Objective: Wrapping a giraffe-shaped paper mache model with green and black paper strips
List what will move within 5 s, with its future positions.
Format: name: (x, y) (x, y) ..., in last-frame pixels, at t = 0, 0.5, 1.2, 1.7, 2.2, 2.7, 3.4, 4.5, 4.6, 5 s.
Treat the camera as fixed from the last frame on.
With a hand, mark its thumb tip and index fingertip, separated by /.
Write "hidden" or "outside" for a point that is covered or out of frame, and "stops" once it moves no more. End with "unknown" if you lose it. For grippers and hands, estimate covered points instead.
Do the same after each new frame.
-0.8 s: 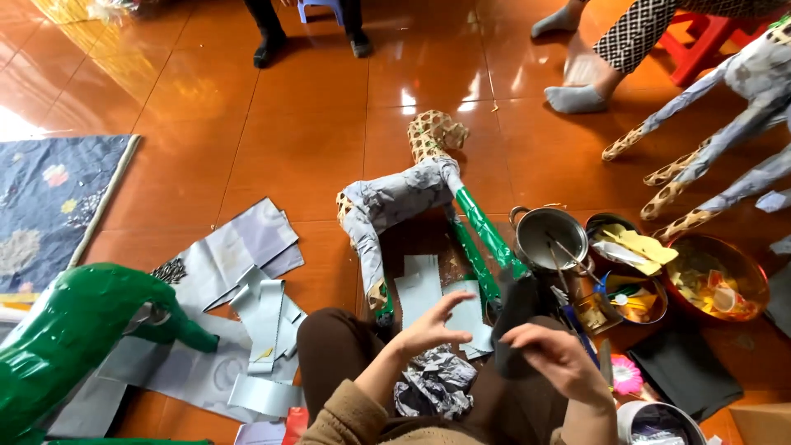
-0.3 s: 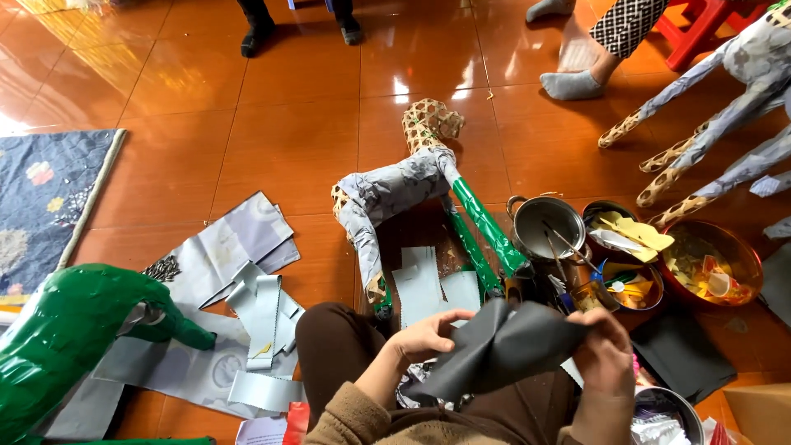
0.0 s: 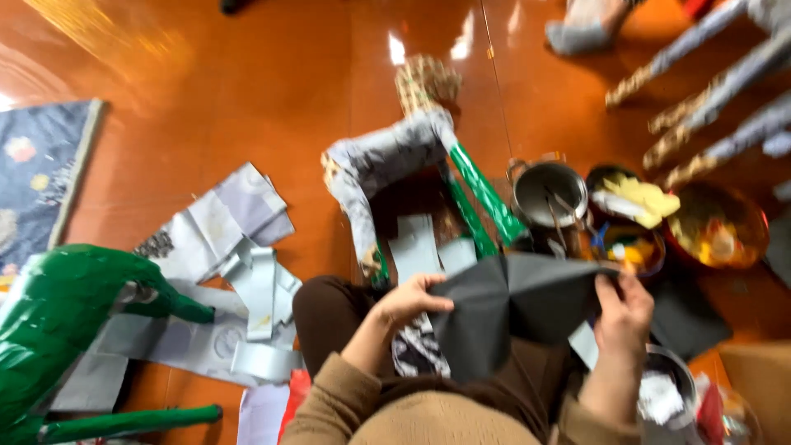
black paper sheet: (507, 309) (485, 312) (464, 294) (468, 306) (390, 307) (378, 281) (360, 268) (370, 250) stops
black paper offcut: hidden (579, 307) (673, 316) stops
left hand: (453, 309)/(460, 290) (453, 306)/(455, 295) (449, 299)/(448, 288) (420, 317)/(441, 302) (353, 325)/(358, 304) (355, 276)/(369, 271) (350, 270)/(376, 270) (358, 238)/(366, 243) (356, 240)/(365, 243) (351, 246)/(363, 248)
right hand: (601, 275)/(605, 264) (651, 287)/(653, 285) (623, 306)/(637, 301) (534, 291)/(506, 296) (419, 298)/(415, 281) (406, 270)/(408, 248) (369, 270)/(374, 268) (361, 234)/(370, 237) (360, 232)/(369, 233) (352, 225)/(370, 218)

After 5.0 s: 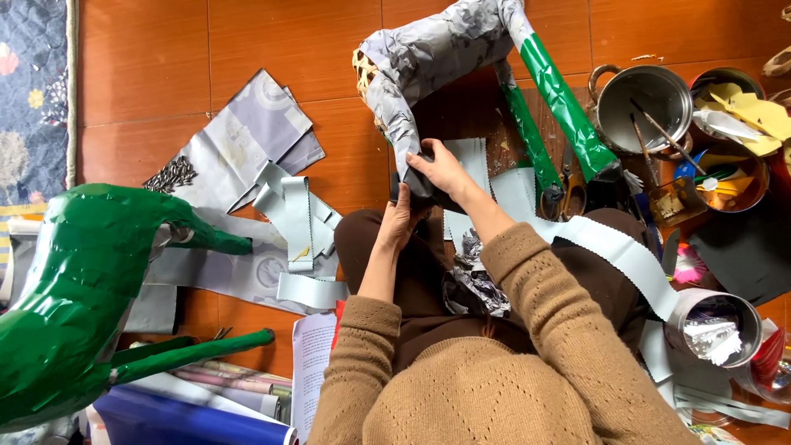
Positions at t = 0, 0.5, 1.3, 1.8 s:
black paper sheet: (420, 188) (425, 194) (451, 207) (452, 208)
grey paper mache giraffe with green legs: (439, 47) (440, 55) (430, 67) (427, 71)
left hand: (402, 181)/(413, 180) (394, 175)/(402, 173) (434, 188)/(420, 176) (436, 188)/(422, 179)
right hand: (402, 156)/(420, 144) (404, 167)/(421, 146) (484, 177)/(481, 172) (455, 210)/(462, 206)

